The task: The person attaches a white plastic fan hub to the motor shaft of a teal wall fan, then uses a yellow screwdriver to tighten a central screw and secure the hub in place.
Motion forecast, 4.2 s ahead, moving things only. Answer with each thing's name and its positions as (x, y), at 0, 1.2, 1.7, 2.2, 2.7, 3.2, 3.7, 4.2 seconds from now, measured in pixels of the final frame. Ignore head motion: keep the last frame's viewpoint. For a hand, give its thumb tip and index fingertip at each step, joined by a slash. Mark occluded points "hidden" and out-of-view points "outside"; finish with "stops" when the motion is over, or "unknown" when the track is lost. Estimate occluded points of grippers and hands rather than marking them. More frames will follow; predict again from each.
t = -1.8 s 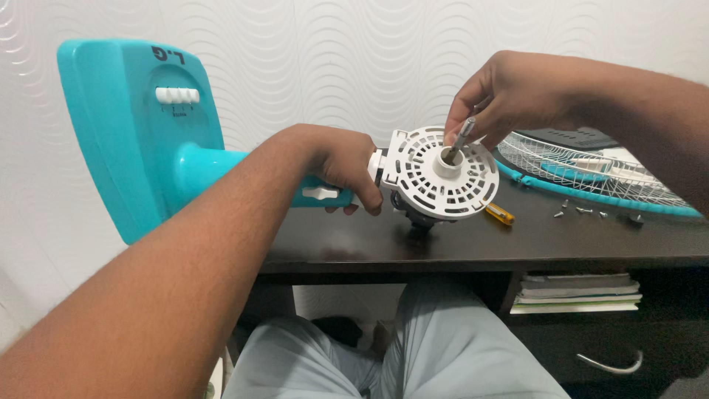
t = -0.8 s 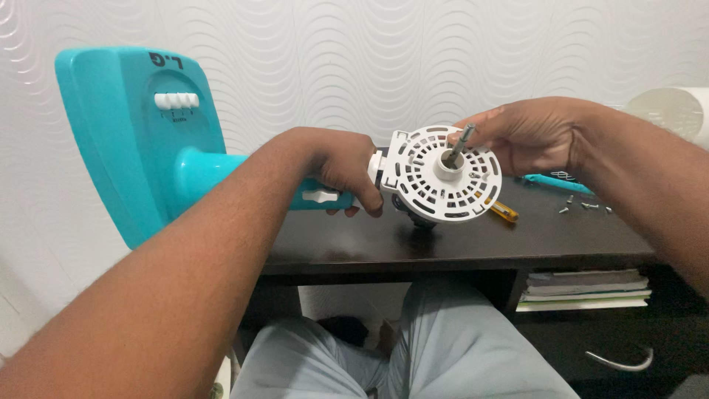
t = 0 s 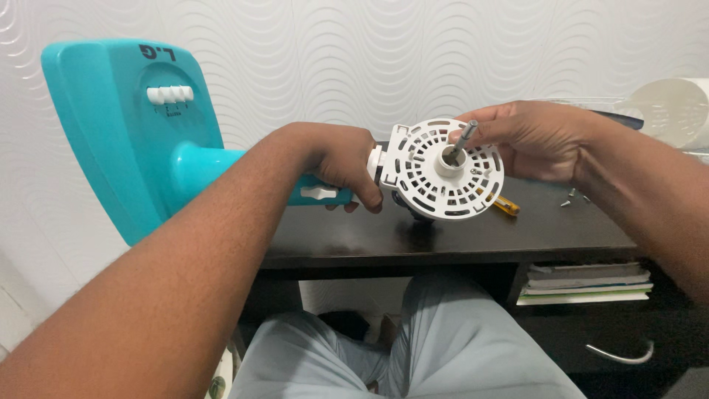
teal fan with white motor hub: (213, 170) (211, 169) (211, 168) (214, 169) (216, 168) (224, 166) stops
yellow screwdriver: (503, 204) (503, 204) (503, 204) (503, 204) (503, 204) (501, 198) (553, 141) (515, 150)
right hand: (457, 139)/(444, 139) (459, 142)/(455, 131) (460, 138)/(454, 127) (463, 144)/(459, 136) (472, 142)/(476, 128) (512, 208)/(535, 194) (579, 152)/(577, 146) (523, 162)/(536, 149)

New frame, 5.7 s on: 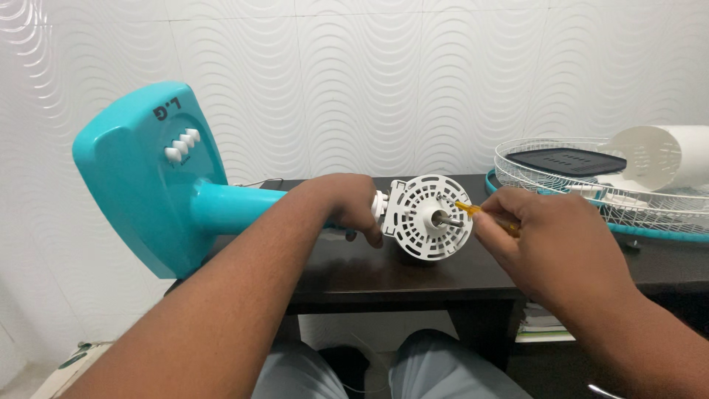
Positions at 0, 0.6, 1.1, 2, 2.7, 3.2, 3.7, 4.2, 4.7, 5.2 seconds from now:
right hand: (477, 228)/(495, 223) (474, 224)/(494, 214) (475, 209)/(504, 224) (470, 216)/(495, 207) (481, 225)/(507, 205) (483, 222)/(508, 217) (488, 216)/(505, 218) (486, 218)/(495, 214) (485, 216)/(499, 214) (480, 217)/(502, 213)

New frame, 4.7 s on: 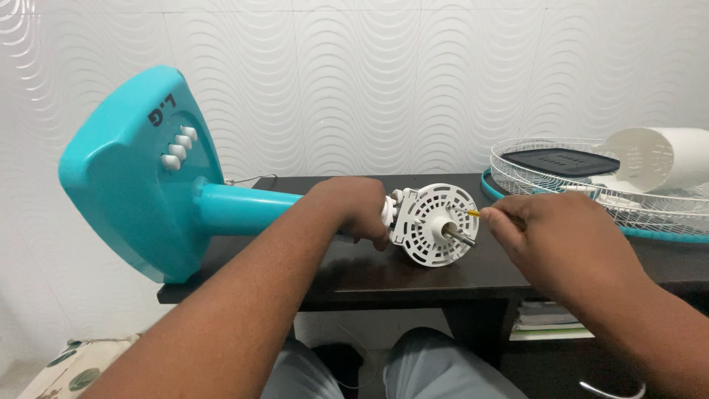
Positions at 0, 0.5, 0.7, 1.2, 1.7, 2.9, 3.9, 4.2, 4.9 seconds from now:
yellow screwdriver: (477, 214) (488, 215) (480, 214) (481, 218) (483, 217) (495, 218) (495, 225) (481, 218) (477, 218)
right hand: (488, 220)/(502, 219) (484, 222)/(505, 218) (486, 216)/(513, 228) (493, 221)/(514, 225) (495, 221)/(513, 221) (492, 228)/(506, 211) (484, 231)/(509, 218) (487, 222)/(504, 231) (488, 223)/(494, 245)

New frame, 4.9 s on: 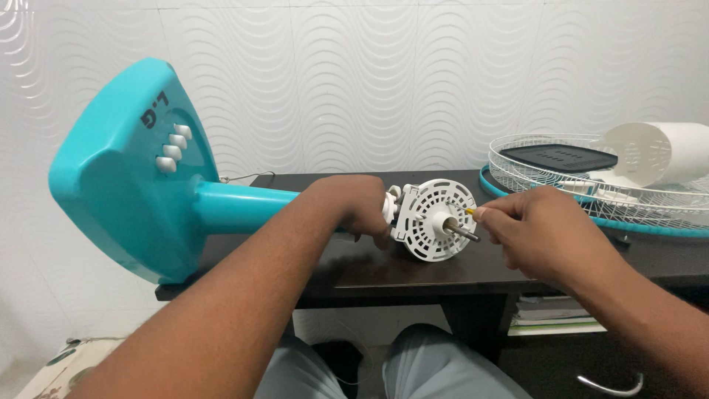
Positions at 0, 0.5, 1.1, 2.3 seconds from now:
yellow screwdriver: (473, 212) (482, 214) (489, 214) (488, 213)
right hand: (485, 216)/(490, 238) (484, 226)/(493, 215) (480, 226)/(483, 204) (478, 222)/(485, 205)

